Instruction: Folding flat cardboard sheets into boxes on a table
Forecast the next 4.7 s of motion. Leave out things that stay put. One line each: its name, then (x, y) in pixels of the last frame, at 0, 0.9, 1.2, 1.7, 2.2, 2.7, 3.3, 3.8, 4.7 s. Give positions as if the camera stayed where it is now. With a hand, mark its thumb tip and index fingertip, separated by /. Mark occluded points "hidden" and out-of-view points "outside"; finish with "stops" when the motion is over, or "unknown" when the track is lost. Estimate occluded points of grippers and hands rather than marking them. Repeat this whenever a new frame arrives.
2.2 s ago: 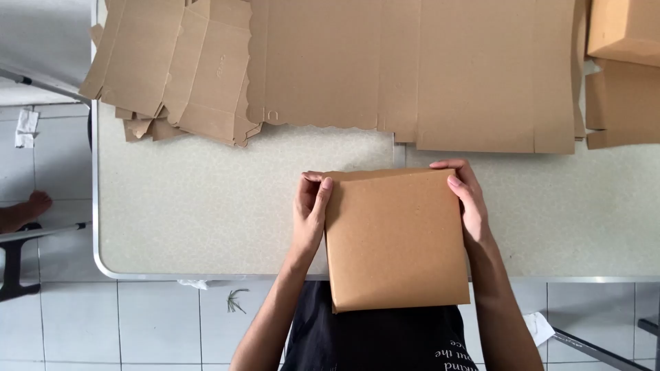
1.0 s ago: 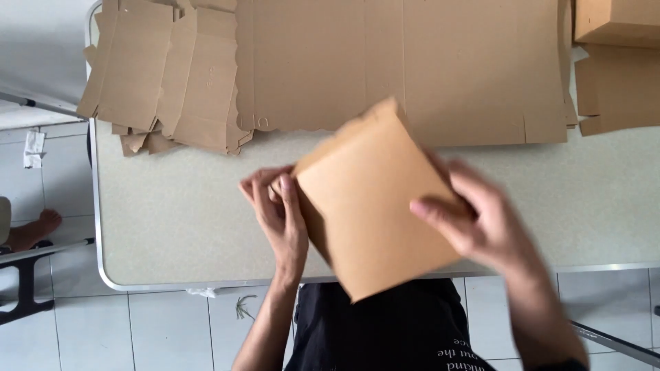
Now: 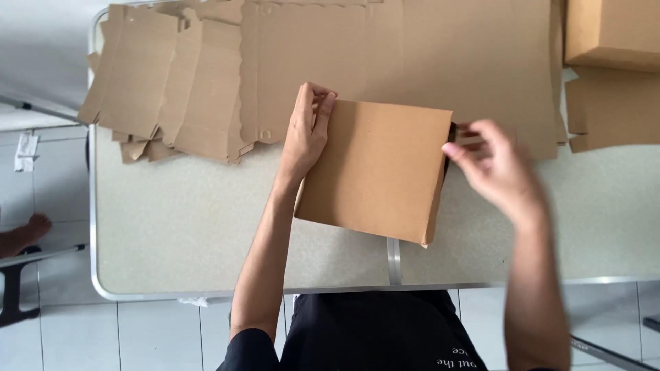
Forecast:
brown cardboard box with scalloped lid: (375, 171) (388, 172) (386, 171) (383, 173) (384, 176) (386, 183) (386, 186) (390, 195) (396, 203)
left hand: (330, 96)/(330, 96) (349, 95)/(355, 96) (351, 94)/(355, 98) (370, 111)/(358, 93) (351, 96)/(338, 122) (352, 98)/(341, 123) (360, 107)/(330, 123) (357, 130)/(336, 139) (391, 141)/(379, 140)
right hand: (438, 151)/(459, 130) (468, 144)/(465, 152) (452, 142)/(454, 143) (438, 123)/(436, 97) (442, 118)/(440, 99) (448, 110)/(446, 99) (430, 131)/(433, 132) (436, 127)/(431, 134) (416, 142)/(421, 142)

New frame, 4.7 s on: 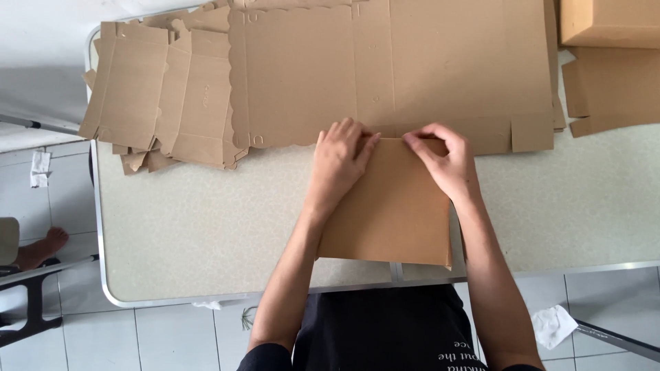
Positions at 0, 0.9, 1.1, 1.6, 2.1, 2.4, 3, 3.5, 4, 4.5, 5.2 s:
brown cardboard box with scalloped lid: (388, 201) (389, 214) (386, 126) (374, 104) (376, 101) (375, 100) (368, 97) (380, 102) (377, 103) (377, 103) (372, 109)
left hand: (379, 139)/(368, 139) (324, 209)/(302, 159) (315, 127)/(286, 75) (319, 91)/(305, 66) (323, 60)/(320, 36) (319, 61)/(310, 37) (296, 125)/(283, 78) (327, 171)/(319, 134) (345, 177)/(340, 146) (340, 173)/(340, 151) (303, 157)/(308, 141)
right hand: (405, 139)/(410, 139) (437, 206)/(468, 147) (434, 115)/(478, 42) (416, 82)/(425, 52) (425, 68)/(423, 33) (413, 51)/(427, 22) (435, 106)/(464, 56) (423, 171)/(440, 129) (413, 178)/(416, 142) (413, 162)/(410, 146) (418, 158)/(449, 107)

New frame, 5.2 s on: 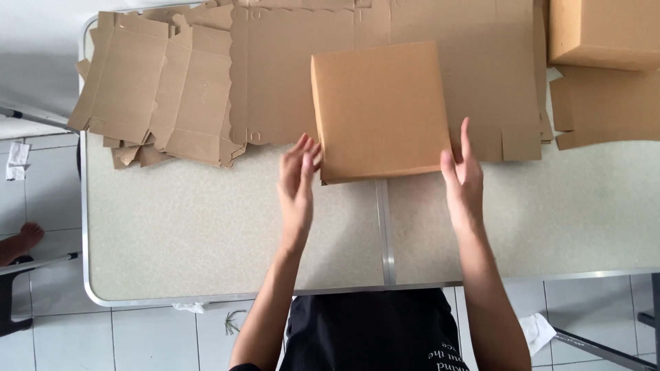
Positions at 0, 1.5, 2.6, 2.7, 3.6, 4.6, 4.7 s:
brown cardboard box with scalloped lid: (381, 112) (378, 141) (392, 169) (386, 188) (374, 195) (381, 196) (391, 205)
left hand: (310, 155)/(314, 140) (287, 154)/(307, 134) (282, 247)/(302, 121) (310, 239)/(302, 152) (301, 217)/(300, 173) (291, 220)/(276, 153) (302, 251)/(255, 157)
right hand: (423, 162)/(454, 115) (392, 178)/(400, 148) (452, 207)/(476, 126) (436, 221)/(456, 150) (445, 211)/(443, 159) (457, 171)/(457, 132) (401, 229)/(446, 142)

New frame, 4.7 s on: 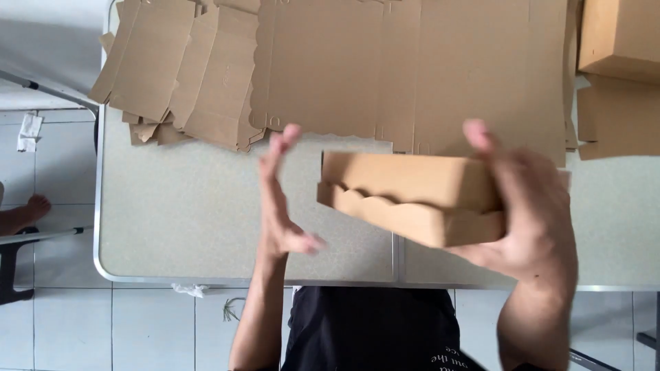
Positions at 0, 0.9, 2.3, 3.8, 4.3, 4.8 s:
brown cardboard box with scalloped lid: (418, 198) (401, 175) (402, 179) (392, 145) (396, 161) (385, 159)
left hand: (323, 238)/(282, 140) (320, 206)/(319, 154) (356, 238)/(320, 131) (326, 179)/(319, 154) (314, 156)/(314, 111) (312, 148)/(315, 111)
right hand: (424, 224)/(482, 137) (466, 213)/(474, 160) (385, 213)/(410, 117) (413, 185)/(423, 154) (470, 148)/(460, 114) (450, 155)/(433, 136)

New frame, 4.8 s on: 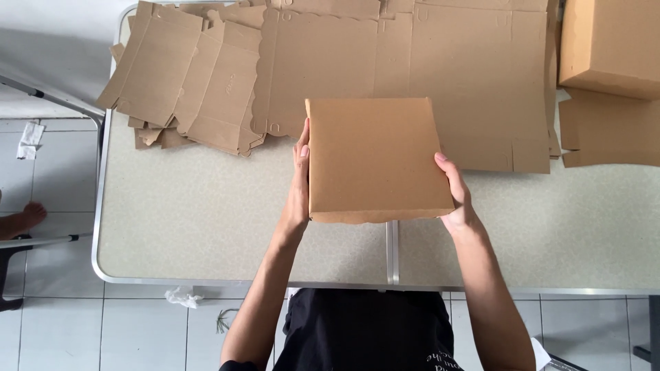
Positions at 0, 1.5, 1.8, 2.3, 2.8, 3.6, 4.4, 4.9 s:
brown cardboard box with scalloped lid: (377, 160) (363, 149) (372, 140) (393, 149) (397, 159) (385, 188) (399, 204) (374, 208)
left hand: (309, 145)/(313, 113) (283, 139)/(299, 115) (278, 196)/(296, 123) (341, 225)/(312, 165) (292, 225)/(301, 158) (316, 124)/(314, 119) (319, 161)/(329, 147) (280, 174)/(281, 143)
right hand: (438, 157)/(423, 141) (413, 224)/(410, 161) (426, 212)/(430, 143) (560, 83)/(549, 106) (571, 79)/(581, 57) (463, 117)/(459, 118) (451, 179)/(451, 160) (466, 195)/(466, 151)

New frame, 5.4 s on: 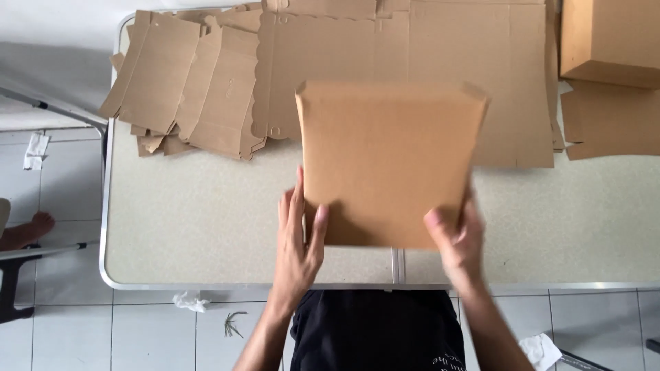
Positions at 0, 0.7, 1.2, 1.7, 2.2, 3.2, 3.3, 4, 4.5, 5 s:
brown cardboard box with scalloped lid: (390, 166) (387, 99) (392, 92) (411, 106) (432, 128) outside outside outside stops
left hand: (322, 208)/(299, 168) (340, 137)/(321, 107) (345, 101)/(337, 93) (360, 126)/(337, 93) (358, 137)/(363, 102) (547, 57)/outside (555, 48)/outside (481, 79)/(491, 69) (337, 138)/(312, 97) (335, 146)/(336, 142)
right hand: (427, 210)/(457, 162) (431, 134)/(452, 99) (432, 103)/(446, 93) (460, 140)/(480, 91) (505, 158)/(511, 114) (600, 75)/outside (603, 58)/outside (539, 50)/outside (540, 47)/outside (386, 161)/(383, 128)

